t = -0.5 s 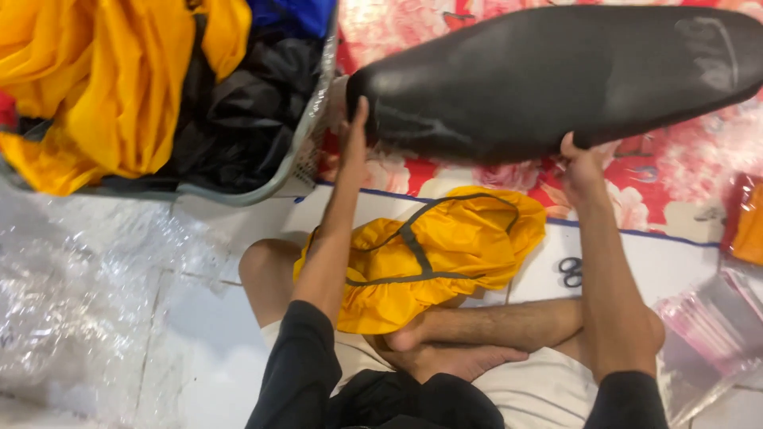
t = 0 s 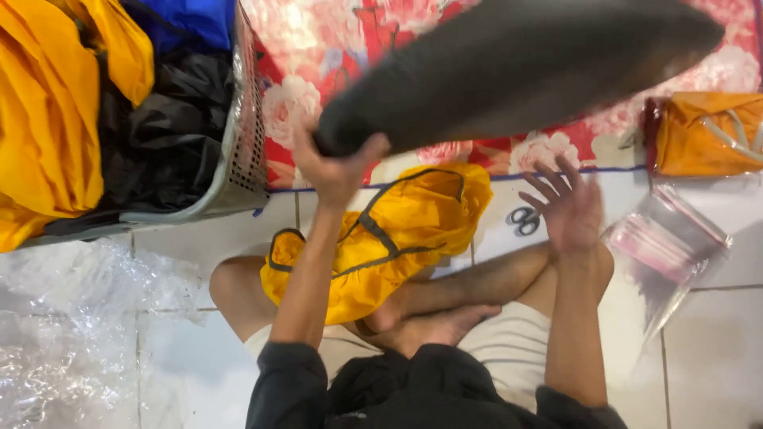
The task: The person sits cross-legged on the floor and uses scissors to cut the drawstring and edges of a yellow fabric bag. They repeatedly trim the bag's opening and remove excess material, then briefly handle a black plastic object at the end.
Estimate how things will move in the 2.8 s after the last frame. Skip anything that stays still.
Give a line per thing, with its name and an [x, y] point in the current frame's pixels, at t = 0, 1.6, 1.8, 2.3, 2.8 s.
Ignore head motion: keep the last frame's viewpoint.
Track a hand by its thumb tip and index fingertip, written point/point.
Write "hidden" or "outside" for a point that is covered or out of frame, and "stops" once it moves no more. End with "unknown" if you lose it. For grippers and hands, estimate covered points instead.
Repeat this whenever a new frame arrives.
black motorcycle seat: [525, 69] [652, 261] [632, 271] [607, 286] [594, 293]
left hand: [384, 138]/[327, 134] [411, 253]/[418, 205] [424, 249]/[416, 200] [420, 240]/[409, 204] [422, 247]/[418, 218]
right hand: [596, 178]/[558, 160] outside [691, 399]/[696, 359] [609, 354]/[603, 333] unknown

